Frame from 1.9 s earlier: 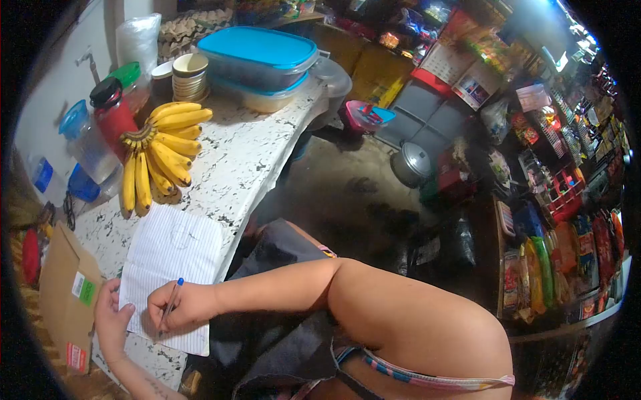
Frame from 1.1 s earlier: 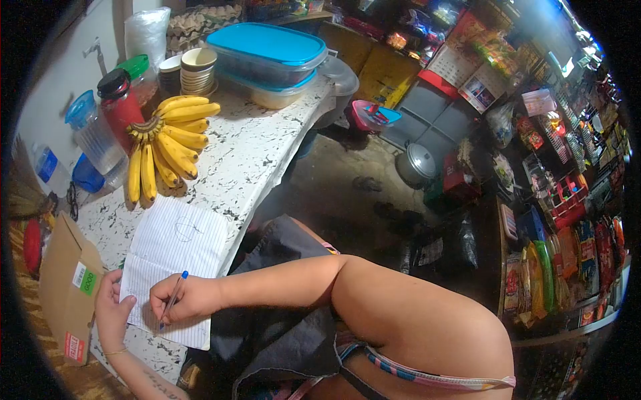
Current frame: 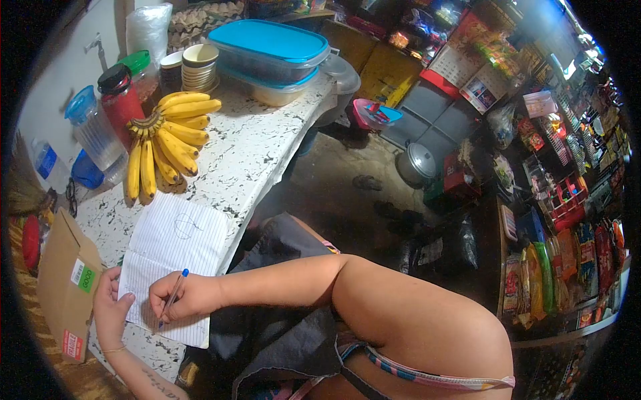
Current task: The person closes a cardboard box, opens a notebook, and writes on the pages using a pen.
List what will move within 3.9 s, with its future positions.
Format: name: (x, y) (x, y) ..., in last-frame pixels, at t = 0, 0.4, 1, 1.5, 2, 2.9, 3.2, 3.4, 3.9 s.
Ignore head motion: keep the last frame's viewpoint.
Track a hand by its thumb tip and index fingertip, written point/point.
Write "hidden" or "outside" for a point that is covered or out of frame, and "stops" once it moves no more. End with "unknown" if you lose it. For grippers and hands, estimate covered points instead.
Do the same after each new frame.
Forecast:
blue ballpoint pen: (173, 296) (173, 296) (174, 297) (172, 296) (174, 294) (196, 335) (198, 336) (199, 337) (206, 339)
right hand: (167, 322)/(163, 318) (167, 322)/(163, 318) (168, 322)/(164, 318) (168, 322)/(164, 318) (166, 316)/(164, 315) (194, 345)/(187, 346) stops

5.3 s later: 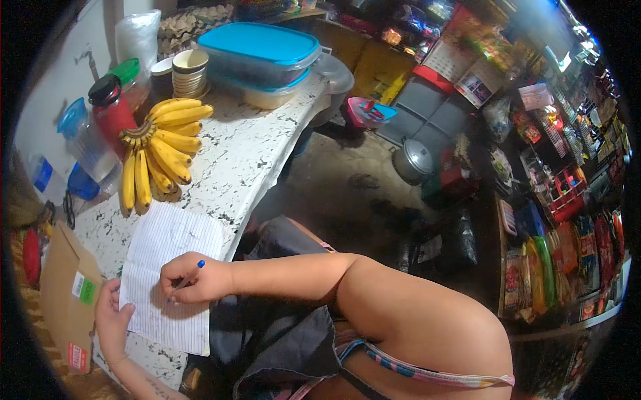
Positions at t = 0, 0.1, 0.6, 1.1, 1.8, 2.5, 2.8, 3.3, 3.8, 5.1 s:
blue ballpoint pen: (186, 280) (186, 280) (185, 278) (185, 279) (186, 279) (185, 280) (184, 279) (184, 279) (185, 256) (155, 272)
right hand: (175, 301)/(176, 298) (175, 301)/(176, 297) (175, 299)/(175, 296) (175, 298)/(177, 296) (174, 298)/(177, 296) (175, 300)/(176, 296) (175, 299)/(176, 295) (174, 300)/(176, 296) (172, 267)/(172, 265) (150, 284)/(148, 281)

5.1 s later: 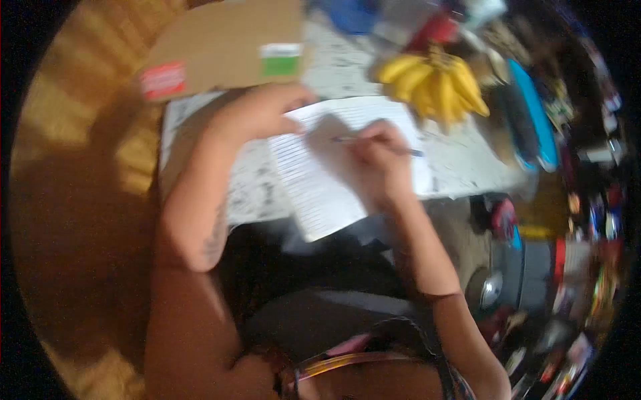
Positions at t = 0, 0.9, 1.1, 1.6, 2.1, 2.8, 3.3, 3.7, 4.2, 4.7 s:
blue ballpoint pen: (377, 146) (357, 156) (360, 157) (366, 155) stops
left hand: (293, 131)/(311, 104) (283, 125)/(309, 99) (282, 129)/(308, 104) (287, 130)/(314, 105) (287, 129)/(313, 105) (287, 127)/(313, 101) (286, 128)/(311, 103) (283, 126)/(308, 99) stops
right hand: (357, 144)/(359, 141) (346, 160)/(352, 159) stops

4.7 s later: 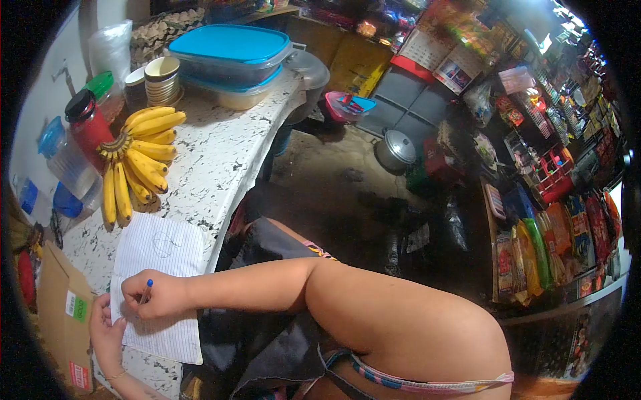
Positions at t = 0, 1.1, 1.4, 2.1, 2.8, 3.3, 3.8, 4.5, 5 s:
blue ballpoint pen: (143, 295) (144, 296) (144, 297) (144, 297) (144, 296) (144, 299) (131, 292) (134, 311) (131, 276)
right hand: (142, 314)/(142, 308) (141, 315)/(142, 309) (140, 315)/(142, 309) (139, 314)/(142, 308) (140, 314)/(141, 308) (138, 315)/(140, 311) (127, 301)/(125, 299) (126, 325)/(136, 321) (116, 277)/(122, 280)

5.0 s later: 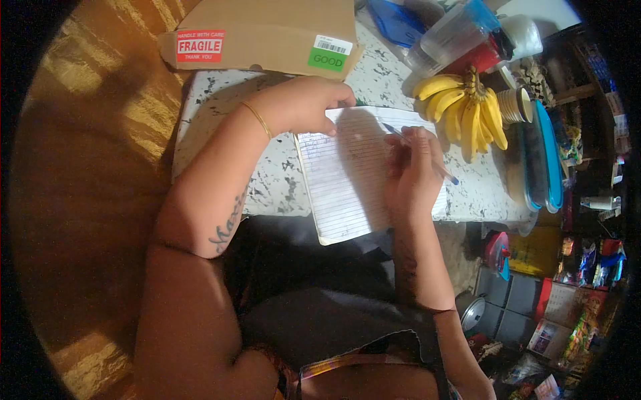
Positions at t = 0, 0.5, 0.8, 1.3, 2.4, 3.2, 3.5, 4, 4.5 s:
blue ballpoint pen: (421, 154) (387, 175) (377, 173) (374, 173) (370, 170) (356, 163) (357, 163) (356, 162) (361, 159)
left hand: (328, 128)/(347, 107) (328, 130)/(346, 110) (330, 130)/(347, 108) (329, 130)/(346, 109) (325, 129)/(347, 108) (321, 124)/(349, 102) (320, 125)/(351, 104) (323, 125)/(352, 104) (310, 122)/(342, 101)
right hand: (414, 133)/(403, 136) (349, 160)/(356, 167) (342, 161)/(350, 168) (340, 161)/(351, 168) (340, 166)/(343, 171) (344, 172)/(349, 177) (346, 170)/(349, 176) (345, 169)/(349, 175) (345, 159)/(350, 167)

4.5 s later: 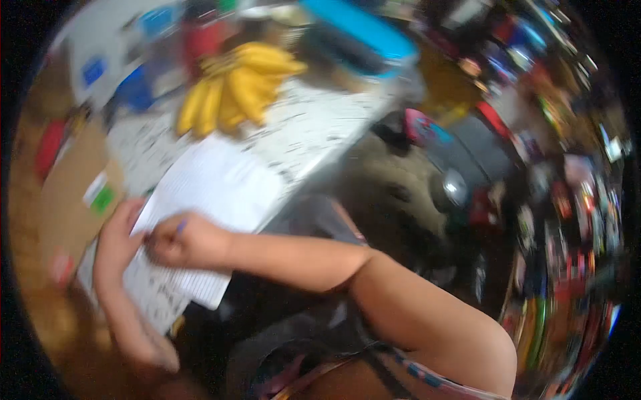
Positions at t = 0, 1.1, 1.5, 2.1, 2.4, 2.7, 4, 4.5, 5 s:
blue ballpoint pen: (168, 236) (186, 235) (186, 232) (180, 251) (179, 239) (182, 238) (179, 242) (190, 230) (188, 238)
right hand: (159, 249)/(168, 248) (164, 250)/(176, 248) (166, 248)/(177, 245) (162, 260)/(172, 261) (163, 260)/(178, 255) (160, 263)/(170, 260) (171, 261)/(176, 258) (167, 254)/(174, 252) (167, 253)/(178, 252)

